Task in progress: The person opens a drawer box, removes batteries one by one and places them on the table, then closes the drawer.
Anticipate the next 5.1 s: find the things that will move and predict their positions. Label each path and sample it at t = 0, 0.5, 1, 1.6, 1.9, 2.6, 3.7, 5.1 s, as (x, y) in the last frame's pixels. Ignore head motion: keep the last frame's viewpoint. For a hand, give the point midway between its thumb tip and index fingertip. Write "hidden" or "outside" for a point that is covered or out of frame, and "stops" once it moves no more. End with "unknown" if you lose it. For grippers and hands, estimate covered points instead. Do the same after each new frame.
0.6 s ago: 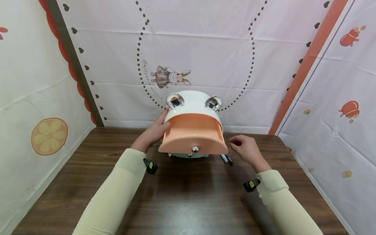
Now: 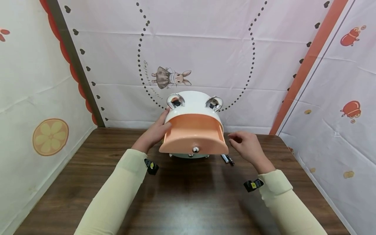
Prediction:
right hand: (227, 140) (227, 136) (224, 132) (217, 129) (213, 128) (203, 126) (191, 133) (185, 144)

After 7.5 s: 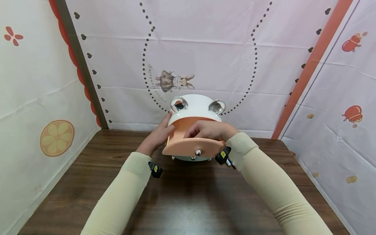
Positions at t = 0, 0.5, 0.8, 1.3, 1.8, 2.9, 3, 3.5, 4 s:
red battery: hidden (188, 134) (196, 131) (207, 130) (214, 132) (228, 134) (230, 135) (235, 140) (238, 144)
right hand: (184, 143) (188, 135) (193, 132) (203, 130) (211, 131) (226, 133) (227, 134) (233, 139) (235, 142)

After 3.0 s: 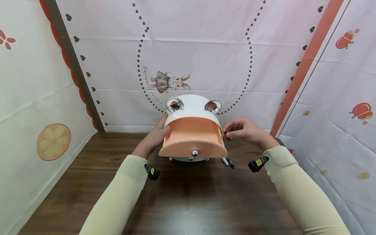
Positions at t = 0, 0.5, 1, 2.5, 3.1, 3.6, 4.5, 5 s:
red battery: (227, 134) (233, 140) (236, 143) (237, 154) (237, 162) stops
right hand: (224, 133) (230, 138) (232, 142) (234, 154) (234, 161) (234, 162) (234, 162) (234, 155)

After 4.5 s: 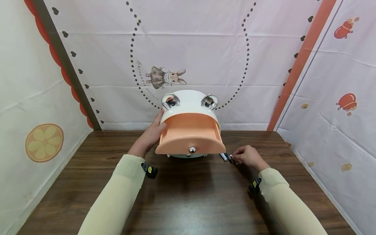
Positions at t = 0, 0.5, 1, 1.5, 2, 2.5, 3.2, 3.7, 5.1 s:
peach drawer with silver knob: (190, 138) (190, 138) (190, 138) (190, 138) (190, 138) (190, 138) (190, 138) (191, 138) (190, 124)
right hand: (232, 157) (231, 150) (228, 144) (226, 141) (219, 147) (206, 151) (188, 153) (188, 150) (185, 127)

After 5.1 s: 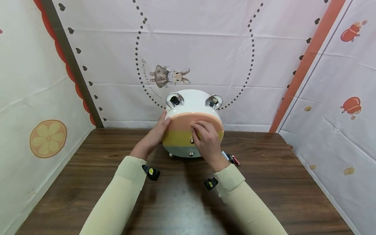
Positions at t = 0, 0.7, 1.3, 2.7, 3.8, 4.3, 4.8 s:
yellow drawer with silver knob: (189, 139) (189, 139) (192, 139) (193, 142) (195, 149) (196, 155) (196, 156)
left hand: (164, 112) (167, 116) (167, 116) (166, 118) stops
right hand: (189, 127) (192, 133) (189, 143) (190, 147) (191, 160) (192, 167) (193, 168)

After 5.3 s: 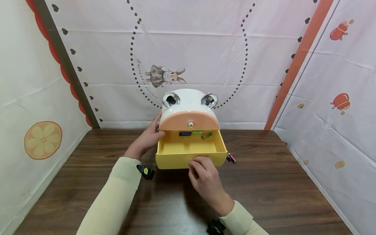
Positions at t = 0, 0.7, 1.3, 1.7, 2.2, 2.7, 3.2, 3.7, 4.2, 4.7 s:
green battery: (206, 135) (206, 135) (206, 135) (206, 135) hidden hidden hidden hidden (196, 141) (197, 142)
right hand: (187, 166) (193, 155) (204, 140) (204, 138) (201, 141) (202, 143) (202, 145) (202, 144) (198, 143) (198, 142)

